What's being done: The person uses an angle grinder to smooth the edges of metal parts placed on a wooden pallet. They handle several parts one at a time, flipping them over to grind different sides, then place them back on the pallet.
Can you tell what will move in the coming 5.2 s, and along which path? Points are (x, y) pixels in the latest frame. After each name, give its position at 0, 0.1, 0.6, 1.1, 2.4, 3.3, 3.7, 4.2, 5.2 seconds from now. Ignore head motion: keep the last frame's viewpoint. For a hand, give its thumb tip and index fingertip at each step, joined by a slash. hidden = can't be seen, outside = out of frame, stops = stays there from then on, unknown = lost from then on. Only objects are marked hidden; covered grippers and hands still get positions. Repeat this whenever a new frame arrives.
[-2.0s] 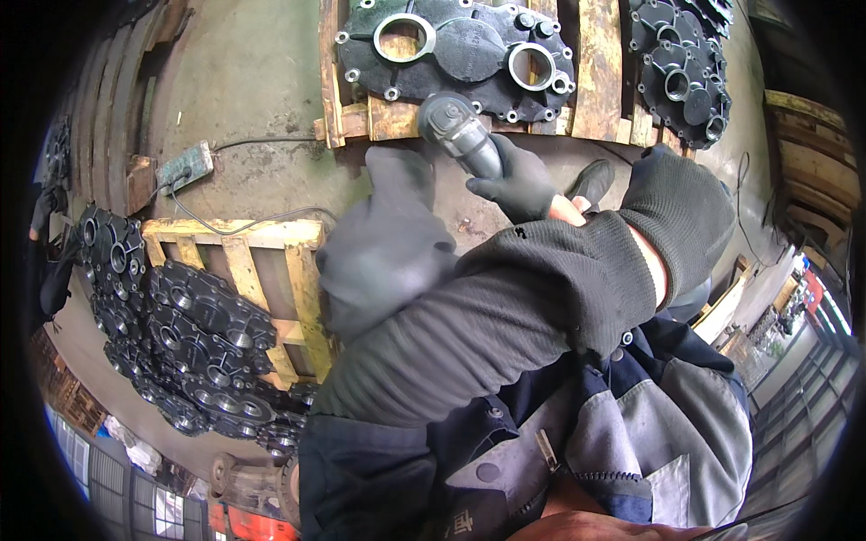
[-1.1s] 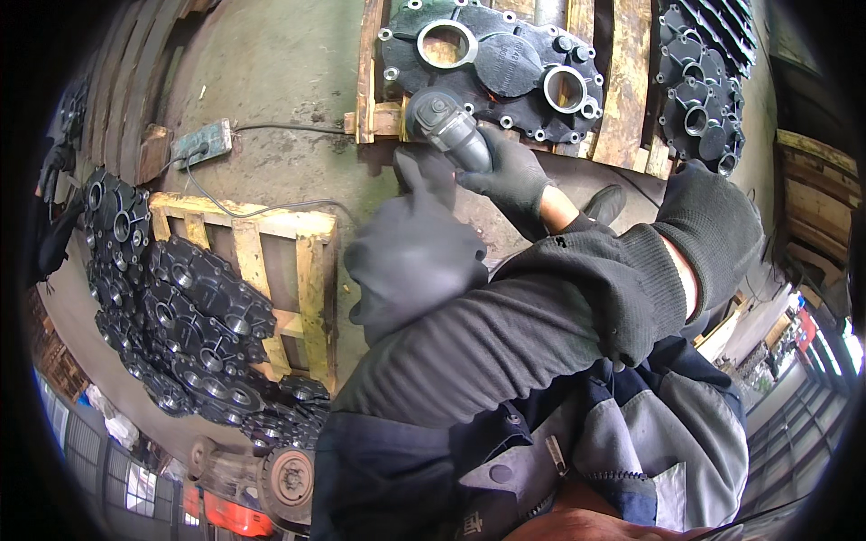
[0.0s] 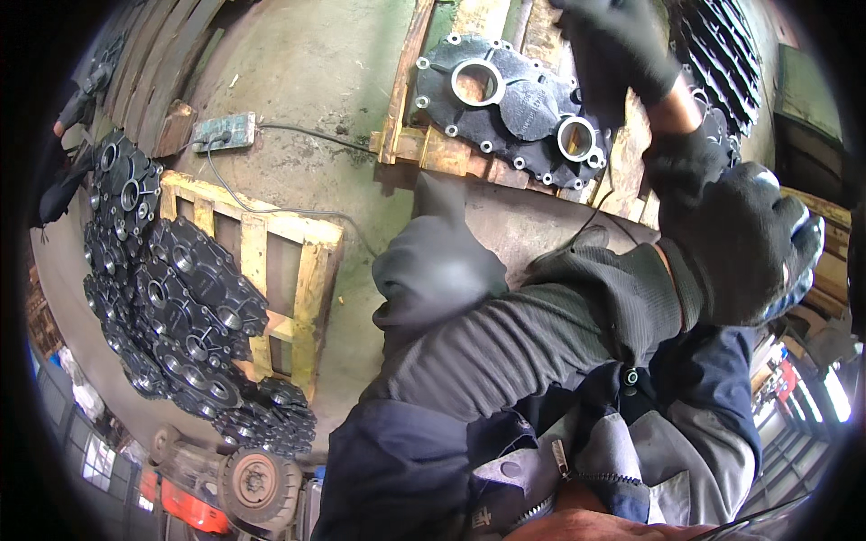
grey corded angle grinder: (595, 34) (539, 55) (462, 168) (452, 157) (430, 104) (497, 68) (548, 68) (544, 80) (571, 106)
left hand: (803, 274)/(796, 245) (807, 277)/(801, 250) (791, 276)/(783, 249) (790, 272)/(782, 245) (775, 266)/(776, 226) (784, 247)/(787, 212) (789, 257)/(788, 214) (790, 262)/(787, 213) (776, 262)/(777, 226)
right hand: outside (513, 74)/(523, 44) (452, 191)/(471, 151) (436, 179)/(462, 149) (410, 122)/(435, 105) (481, 83)/(505, 60) (523, 70)/(545, 63) (525, 90)/(546, 70) (554, 111)/(574, 98)

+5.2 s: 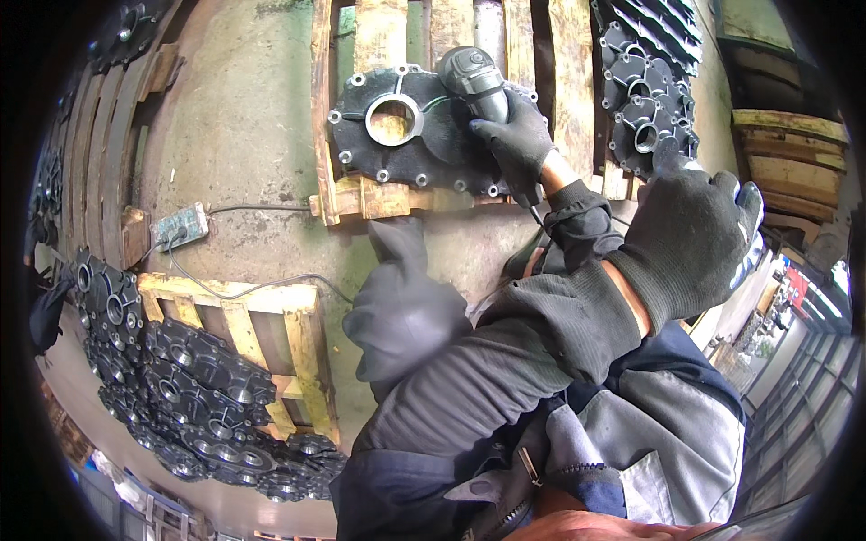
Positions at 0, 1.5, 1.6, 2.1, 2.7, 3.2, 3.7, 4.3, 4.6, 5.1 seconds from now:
grey corded angle grinder: (491, 108) (556, 139) (557, 138) (572, 172) (570, 205) (565, 219) (515, 253) (490, 243) (491, 242) (460, 236)
left hand: (743, 238)/(739, 196) (699, 280)/(695, 251) (697, 279)/(693, 250) (699, 295)/(689, 270) (667, 310)/(675, 289) (663, 320)/(661, 296) (656, 314)/(658, 300) (663, 312)/(658, 300) (666, 305)/(666, 296) (672, 300)/(671, 288)
right hand: (474, 122)/(493, 98) (546, 149)/(559, 133) (542, 148)/(556, 130) (554, 176)/(565, 164) (552, 208)/(564, 197) (548, 221)/(560, 209) (501, 273)/(515, 240) (479, 265)/(493, 225) (485, 265)/(492, 224) (451, 260)/(462, 215)

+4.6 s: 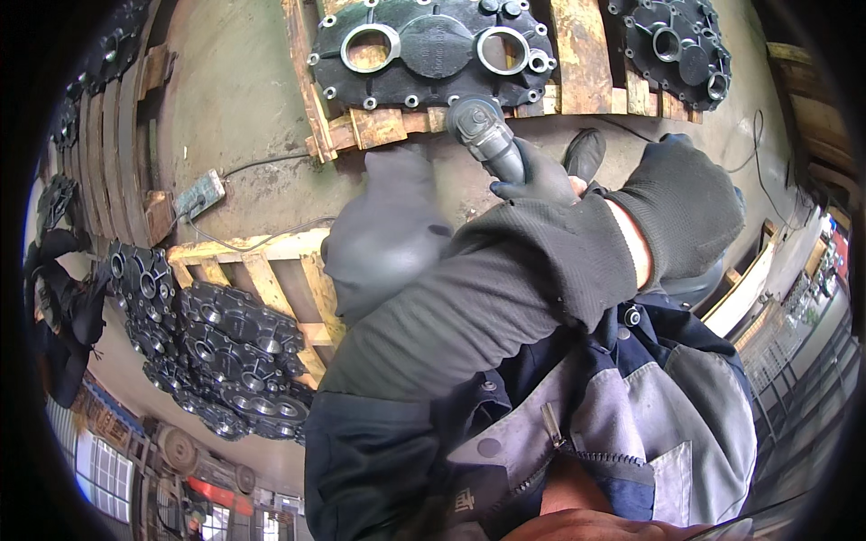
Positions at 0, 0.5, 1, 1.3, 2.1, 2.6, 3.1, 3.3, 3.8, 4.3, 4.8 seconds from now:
grey corded angle grinder: (503, 161) (466, 155) (423, 148) (459, 145) (568, 163) (580, 140) (578, 122) (593, 130) (581, 117) (480, 134) (365, 54)
left hand: (703, 223)/(703, 213) (708, 214)/(706, 200) (708, 212)/(705, 200) (715, 213)/(714, 198) (690, 264)/(688, 236) (694, 255)/(691, 225) (687, 244)/(687, 219) (692, 244)/(688, 216) (698, 228)/(698, 209) (728, 219)/(719, 193) (720, 209)/(716, 188)
right hand: (497, 186)/(503, 142) (456, 181)/(467, 134) (422, 175)/(429, 119) (457, 178)/(465, 123) (543, 176)/(560, 156) (553, 157)/(567, 144) (560, 126)/(570, 120) (571, 141)/(580, 134) (558, 126)/(569, 112) (466, 173)/(473, 116) (348, 97)/(357, 38)

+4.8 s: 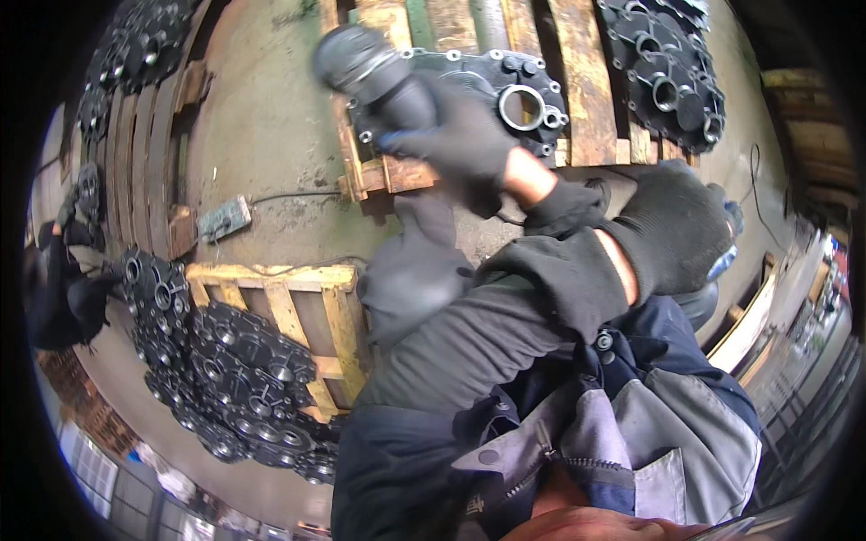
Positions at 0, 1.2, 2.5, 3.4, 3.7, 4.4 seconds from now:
grey corded angle grinder: (406, 105) (462, 143) (645, 113) (725, 195) (738, 195) (730, 185)
dark oval cast metal gearbox cover: (463, 97) (463, 97) (463, 97) (503, 107) (485, 104) (453, 97)
left hand: (711, 243)/(707, 226) (727, 234)/(723, 219) (737, 249)/(726, 219) (550, 95)/(535, 61) (522, 141)/(507, 84) (500, 160)/(519, 110)
right hand: (390, 144)/(398, 89) (466, 169)/(466, 126) (618, 120)/(622, 105) (761, 154)/(746, 130) (767, 160)/(759, 140) (750, 160)/(741, 135)

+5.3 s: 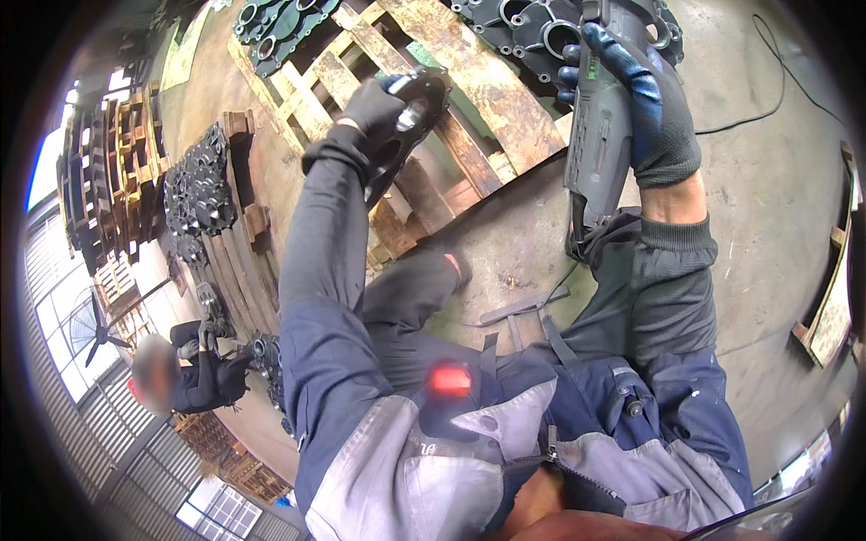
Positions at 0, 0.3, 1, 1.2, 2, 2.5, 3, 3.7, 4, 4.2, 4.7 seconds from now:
grey corded angle grinder: (604, 108) (595, 102) (586, 88) (583, 91) (565, 99) (472, 87) (325, 84) (386, 246) (359, 233) (358, 211) (388, 146)
dark oval cast metal gearbox cover: (399, 133) (384, 129) (388, 119) (389, 123) (417, 180) stops
left hand: (408, 102)/(410, 83) (378, 82)/(369, 67) (406, 156)/(394, 136) (402, 157)/(397, 139) (517, 256)/(504, 233) (571, 367)/(597, 341) unknown
right hand: (599, 51)/(580, 31) (593, 39)/(570, 25) (582, 33)/(557, 29) (579, 36)/(554, 34) (548, 57)/(529, 52) (443, 67)/(449, 64) (299, 98)/(297, 85) (401, 257)/(379, 235) (373, 244)/(361, 227) (368, 229)/(360, 207) (383, 171)/(381, 144)

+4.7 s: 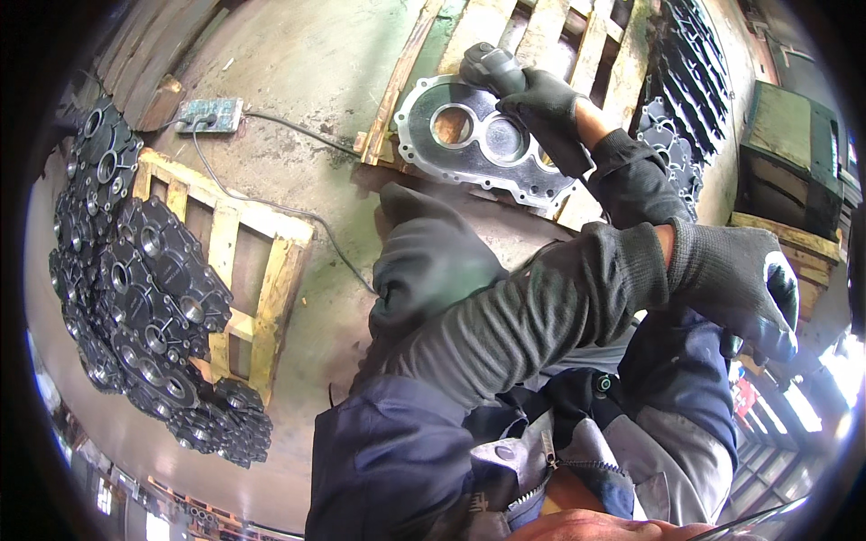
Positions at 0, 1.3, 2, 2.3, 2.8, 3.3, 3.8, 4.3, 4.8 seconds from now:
grey corded angle grinder: (528, 99) (602, 138) (613, 156) (622, 183) (605, 233) (568, 262) (546, 208) (435, 161) (445, 204)
right hand: (503, 105)/(514, 84) (580, 134)/(587, 126) (597, 147)/(599, 146) (612, 166)/(608, 163) (601, 220)/(593, 216) (574, 257)/(562, 247) (541, 239)/(536, 230) (416, 171)/(433, 151) (437, 232)/(455, 195)

